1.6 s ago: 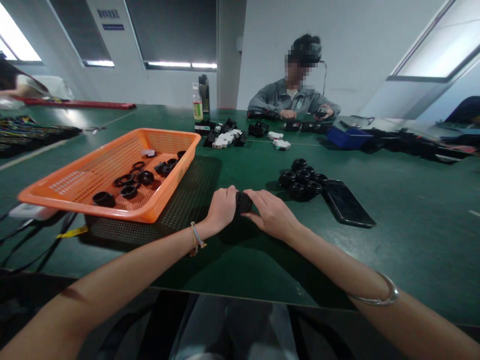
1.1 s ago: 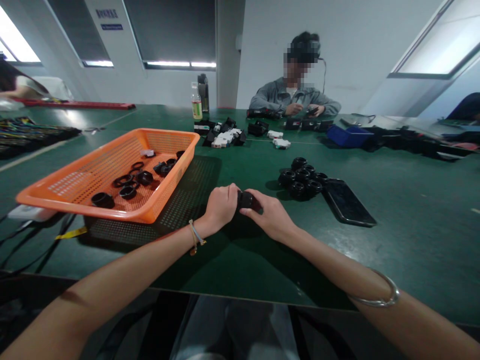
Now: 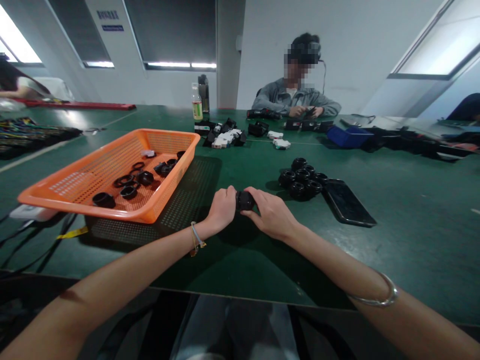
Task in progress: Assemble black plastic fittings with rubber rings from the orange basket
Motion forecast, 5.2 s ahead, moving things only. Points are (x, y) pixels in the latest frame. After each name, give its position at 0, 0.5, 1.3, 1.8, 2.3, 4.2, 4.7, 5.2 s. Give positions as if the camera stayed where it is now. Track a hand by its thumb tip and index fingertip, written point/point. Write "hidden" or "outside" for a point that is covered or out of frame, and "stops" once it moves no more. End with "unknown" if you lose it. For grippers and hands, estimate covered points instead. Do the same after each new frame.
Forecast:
black plastic fitting: (245, 201) (246, 200) (245, 195) (244, 200) (245, 198) (291, 181) (289, 182) (301, 186)
black plastic fitting cap: (103, 201) (103, 201) (103, 201) (103, 201) (103, 201) hidden hidden (136, 142)
black threaded fitting body: (129, 193) (129, 193) (129, 193) (129, 193) (129, 193) (129, 193) (137, 174) (148, 147)
left hand: (230, 188)/(234, 202) (231, 184)/(239, 199) (234, 180)/(239, 196) (232, 194)/(236, 198) (231, 186)/(236, 199) (146, 182)/(130, 178) unknown
right hand: (241, 209)/(241, 195) (241, 207)/(242, 197) (243, 204)/(243, 191) (238, 207)/(240, 194) (241, 206)/(240, 192) (283, 182)/(289, 178) (281, 182)/(285, 178) (264, 190)/(262, 188)

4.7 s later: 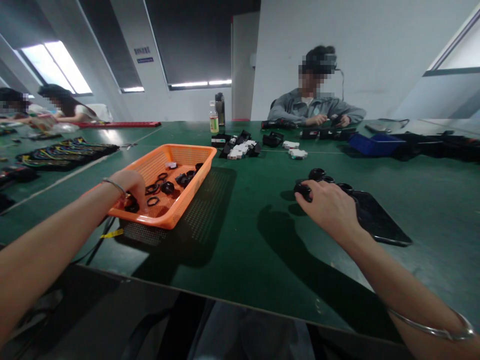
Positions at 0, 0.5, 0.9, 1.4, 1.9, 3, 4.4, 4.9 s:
black plastic fitting: (305, 193) (316, 199) stops
black plastic fitting cap: hidden (167, 158) (259, 216) (264, 206) (264, 206) (263, 208) stops
black threaded fitting body: (163, 184) (175, 161) (266, 208) (253, 207) stops
right hand: (297, 193)/(302, 188) (279, 200)/(277, 198) (266, 205)/(259, 207) (265, 216)/(259, 199) (266, 216)/(263, 202) (266, 213)/(259, 201) (267, 214)/(264, 204) (268, 217)/(263, 205)

